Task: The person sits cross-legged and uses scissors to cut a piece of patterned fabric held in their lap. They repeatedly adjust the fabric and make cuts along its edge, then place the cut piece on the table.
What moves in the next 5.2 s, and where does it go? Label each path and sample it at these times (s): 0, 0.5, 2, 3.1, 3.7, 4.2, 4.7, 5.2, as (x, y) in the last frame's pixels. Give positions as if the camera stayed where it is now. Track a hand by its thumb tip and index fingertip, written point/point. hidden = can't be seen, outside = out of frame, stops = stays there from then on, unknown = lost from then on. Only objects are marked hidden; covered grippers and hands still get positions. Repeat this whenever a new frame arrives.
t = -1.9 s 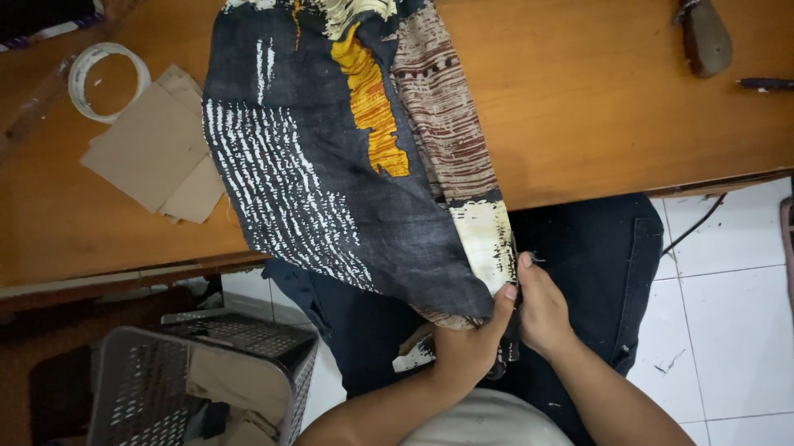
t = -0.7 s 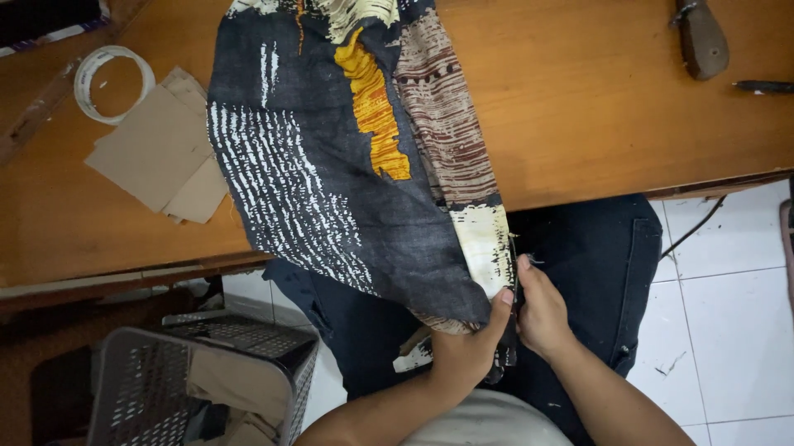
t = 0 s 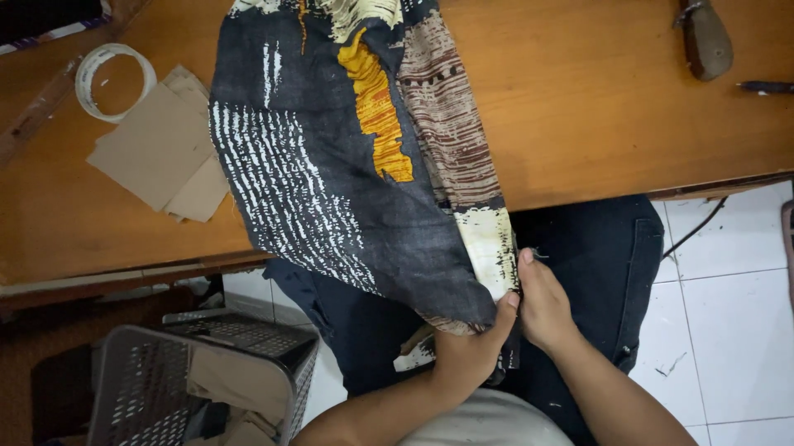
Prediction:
small black thread snips: (516, 253) (518, 247) (519, 251) (517, 241) (517, 239) (515, 234) stops
right hand: (527, 251)/(500, 283) (526, 246)/(492, 272) (529, 251)/(500, 268) (525, 240)/(490, 261) (526, 239)/(503, 256) (523, 235)/(486, 252) (523, 233)/(495, 255) (518, 228)/(481, 243)

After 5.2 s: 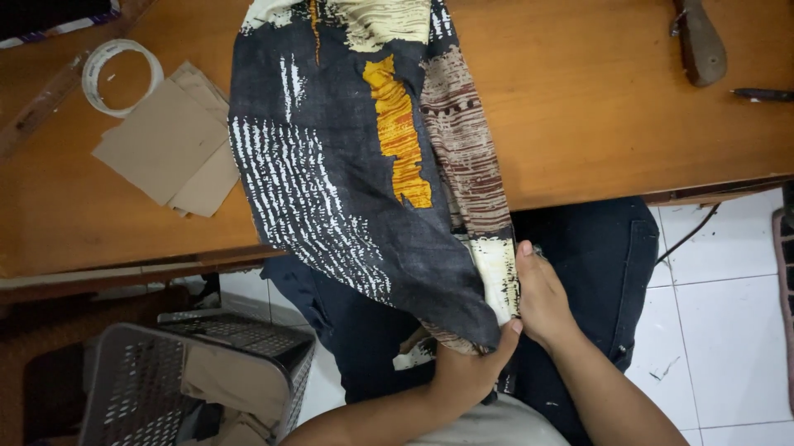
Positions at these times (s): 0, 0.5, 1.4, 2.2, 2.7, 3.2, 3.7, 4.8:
patterned fabric: (380, 178) (379, 179) (380, 179) (381, 184) (380, 185) (381, 184) (370, 169) (359, 156)
small black thread snips: (517, 244) (515, 244) (515, 240) (513, 233) (514, 231) (522, 235) (528, 242) (530, 234)
left hand: (517, 327)/(496, 288) (514, 327)/(496, 290) (513, 329)/(497, 294) (517, 334)/(497, 292) (518, 336)/(498, 294) (518, 332)/(497, 294) (468, 305)/(463, 281) (480, 248)/(456, 210)
right hand: (524, 242)/(486, 256) (525, 244)/(494, 263) (524, 241)/(498, 264) (521, 232)/(486, 258) (522, 232)/(488, 258) (536, 234)/(505, 259) (496, 252)/(505, 268) (500, 233)/(493, 240)

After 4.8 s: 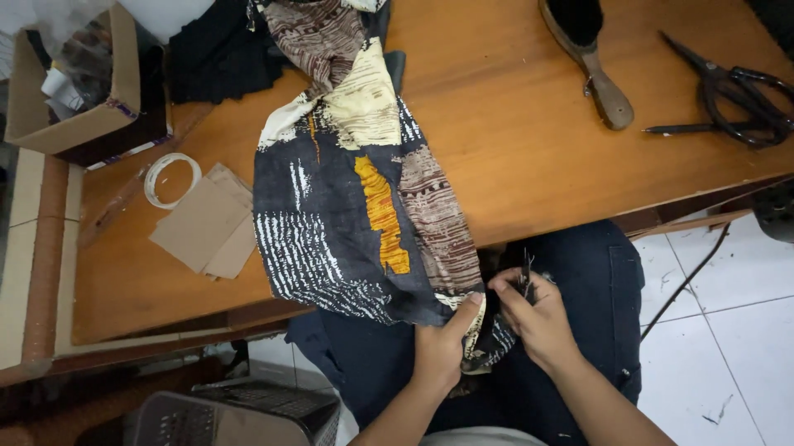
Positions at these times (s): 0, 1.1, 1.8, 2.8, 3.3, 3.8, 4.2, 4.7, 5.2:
small black thread snips: (527, 278) (536, 256) (516, 283) (503, 287) (507, 281) (507, 280) (509, 283) (506, 278) (509, 276)
left hand: (479, 295)/(453, 262) (481, 298)/(453, 269) (484, 298)/(460, 269) (489, 298)/(470, 271) (495, 301)/(476, 272) (496, 301)/(478, 271) (495, 302)/(478, 272) (496, 304)/(478, 272) (499, 306)/(483, 276)
right hand: (499, 280)/(494, 286) (509, 256)/(497, 263) (489, 290)/(485, 293) (510, 287)/(504, 315) (513, 280)/(506, 312) (511, 279)/(479, 288) (515, 284)/(509, 311) (509, 278)/(475, 283) (515, 276)/(490, 287)

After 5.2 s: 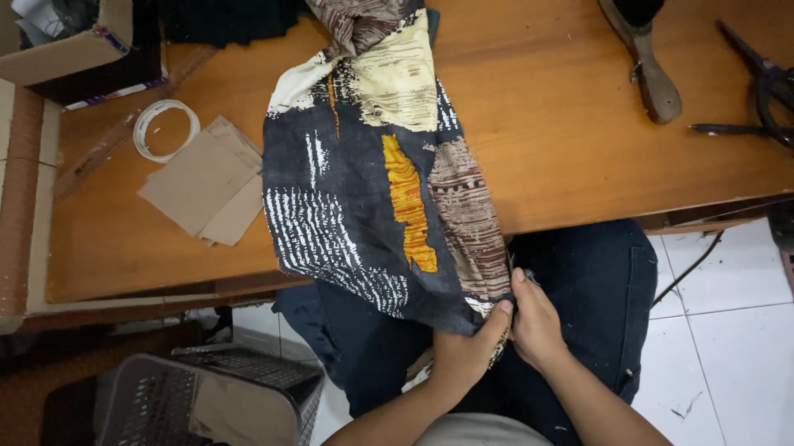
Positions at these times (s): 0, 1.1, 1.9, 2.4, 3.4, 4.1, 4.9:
small black thread snips: (512, 271) (512, 266) (510, 260) (512, 259) (511, 255) (509, 250) (508, 245)
right hand: (518, 271)/(490, 280) (520, 267)/(489, 272) (515, 260)/(477, 266) (517, 259)/(488, 263) (518, 255)/(485, 260) (514, 249)/(474, 251) (514, 242)/(476, 251)

